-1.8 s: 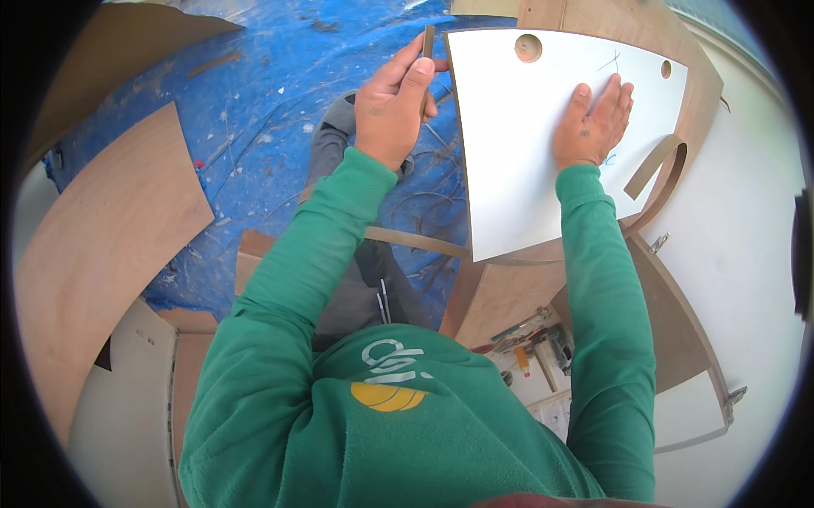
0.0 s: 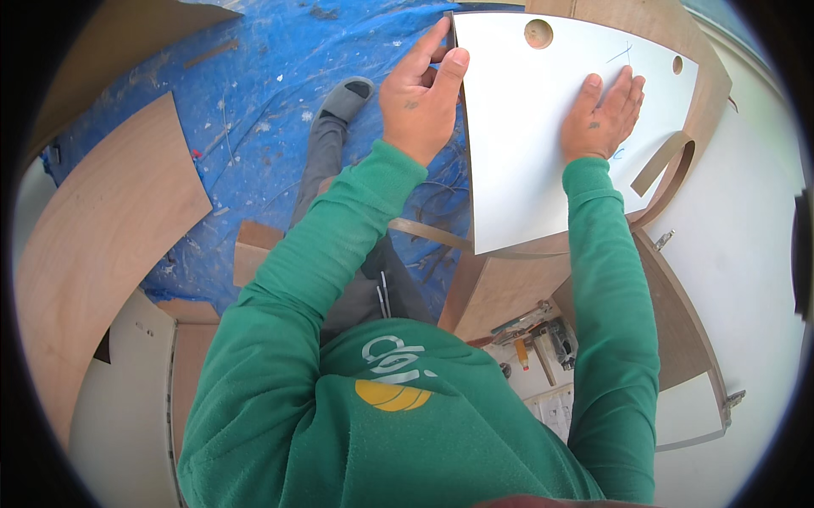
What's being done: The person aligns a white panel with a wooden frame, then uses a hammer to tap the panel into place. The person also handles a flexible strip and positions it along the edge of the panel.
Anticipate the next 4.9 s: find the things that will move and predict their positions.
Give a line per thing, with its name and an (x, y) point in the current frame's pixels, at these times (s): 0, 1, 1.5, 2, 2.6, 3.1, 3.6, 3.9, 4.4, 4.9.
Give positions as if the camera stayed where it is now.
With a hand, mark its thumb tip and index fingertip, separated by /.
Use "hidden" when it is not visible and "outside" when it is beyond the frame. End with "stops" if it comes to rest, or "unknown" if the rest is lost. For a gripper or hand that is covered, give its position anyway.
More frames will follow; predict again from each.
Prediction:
long brown edge banding strip: (445, 237) (443, 238) (445, 233) (443, 229) stops
left hand: (468, 59)/(443, 25) (462, 55)/(442, 26) (462, 54)/(442, 24) (461, 51)/(438, 21) (456, 53)/(430, 22) (456, 54)/(427, 17) (440, 66)/(436, 45) (448, 67)/(438, 47) (449, 70)/(445, 58) (450, 68)/(446, 52)

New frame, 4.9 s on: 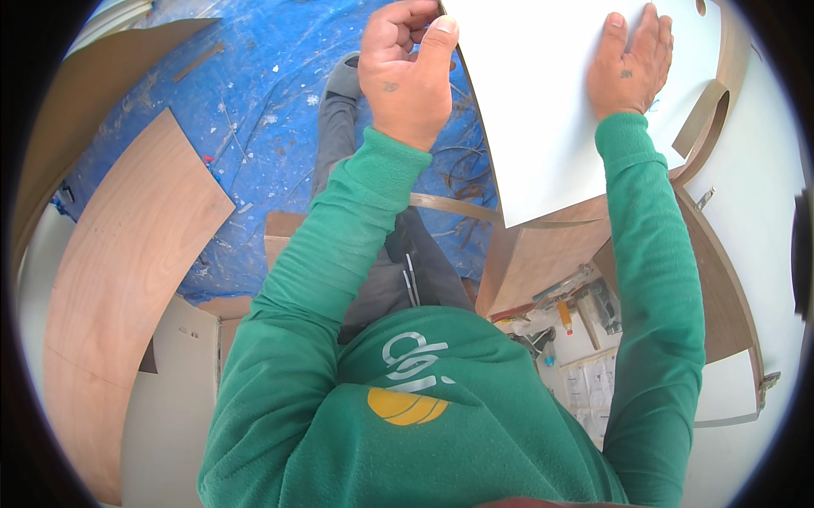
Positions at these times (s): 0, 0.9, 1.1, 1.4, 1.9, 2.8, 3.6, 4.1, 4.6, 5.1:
long brown edge banding strip: (467, 208) (464, 214) (469, 221) (474, 232) (491, 243) (498, 251) (498, 255) stops
left hand: (440, 24)/(432, 8) (448, 37)/(431, 11) (442, 46)/(434, 15) (447, 59)/(438, 19) (468, 64)/(449, 17) (473, 63)/(456, 25) (477, 101)/(457, 58) (483, 99)/(463, 61) stops
right hand: (617, 24)/(653, 10) (617, 22)/(652, 9) (614, 14)/(652, 5) (615, 5)/outside (618, 9)/outside unknown

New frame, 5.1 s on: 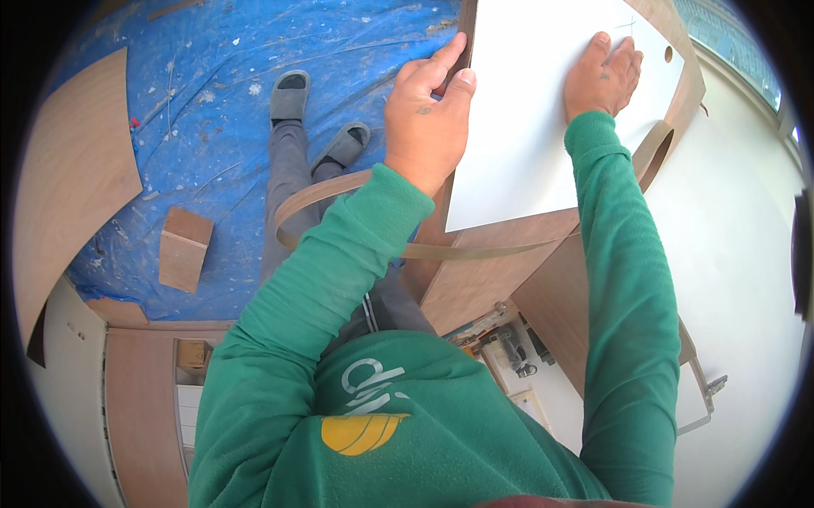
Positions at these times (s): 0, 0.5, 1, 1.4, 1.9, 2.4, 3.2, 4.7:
left hand: (470, 79)/(455, 43) (472, 80)/(453, 42) (473, 77)/(450, 50) (460, 100)/(460, 84) (482, 6)/(467, 11) (474, 15)/(466, 13) (457, 98)/(457, 90) (457, 115)/(458, 113)

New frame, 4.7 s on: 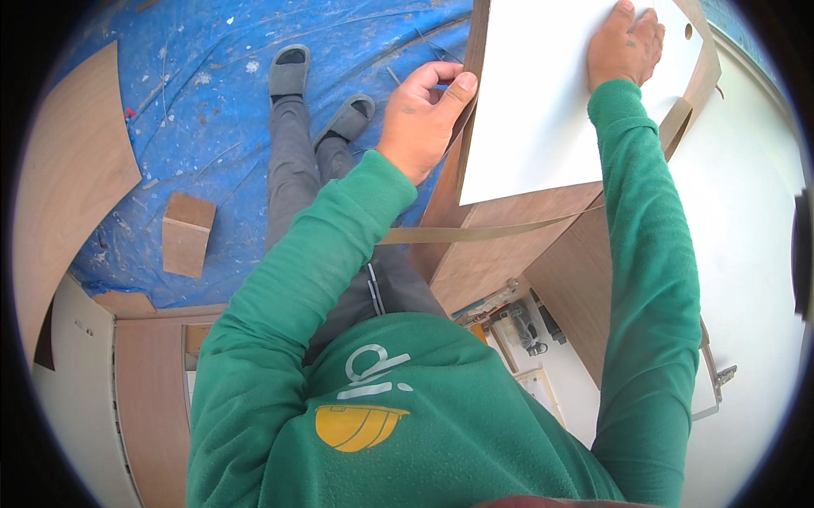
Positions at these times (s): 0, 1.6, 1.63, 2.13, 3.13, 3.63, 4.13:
long brown edge banding strip: (460, 235) (463, 260) (463, 262) (465, 257) stops
left hand: (471, 79)/(471, 78) (459, 164)/(459, 161) (458, 166)/(459, 162) (457, 180)/(457, 175) (444, 197)/(453, 179) (450, 197)/(454, 176) (453, 196)/(456, 175)

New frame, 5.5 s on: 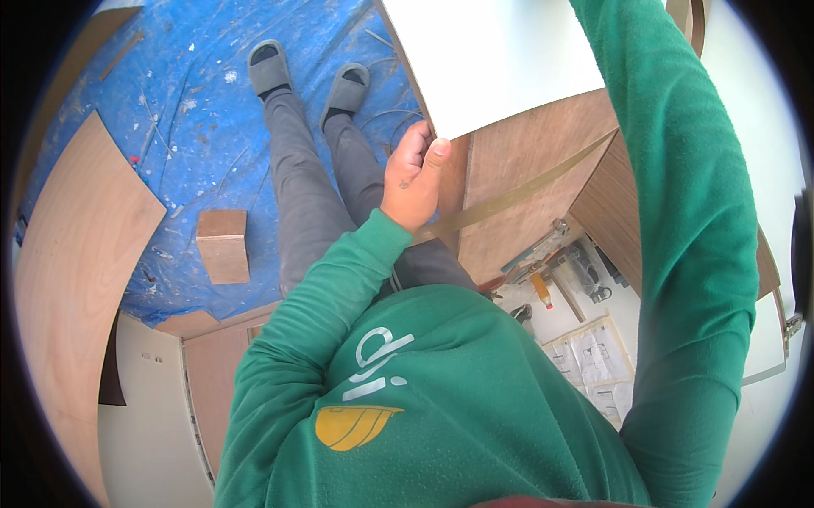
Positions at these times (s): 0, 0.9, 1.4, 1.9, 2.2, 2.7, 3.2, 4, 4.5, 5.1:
long brown edge banding strip: (496, 204) (526, 191) (503, 201) (470, 245) (460, 241) (446, 226) (439, 223) (424, 224) stops
left hand: (443, 141)/(446, 125) (503, 173)/(418, 122) (500, 80)/(380, 31) unknown

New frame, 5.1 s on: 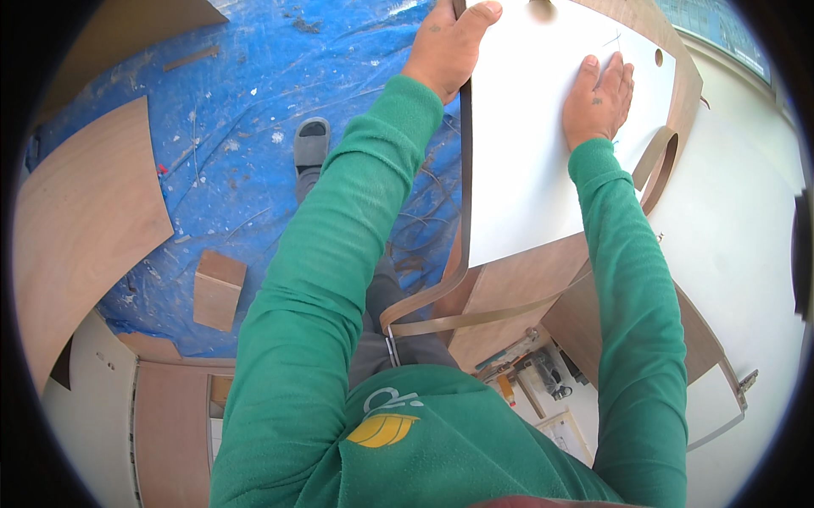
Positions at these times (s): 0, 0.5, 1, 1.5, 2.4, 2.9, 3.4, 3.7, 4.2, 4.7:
long brown edge banding strip: (468, 319) (467, 318) (467, 319) (468, 319) (470, 317) (469, 318) (531, 338) stops
left hand: (493, 3)/outside (493, 4)/(495, 1) (503, 45)/(483, 38) (506, 59)/(480, 58) (489, 51)/(472, 38) (460, 109)/(480, 115) (375, 187)/(378, 178) (312, 275)/(305, 264) (384, 373)/(389, 354) (278, 412)/(289, 391)

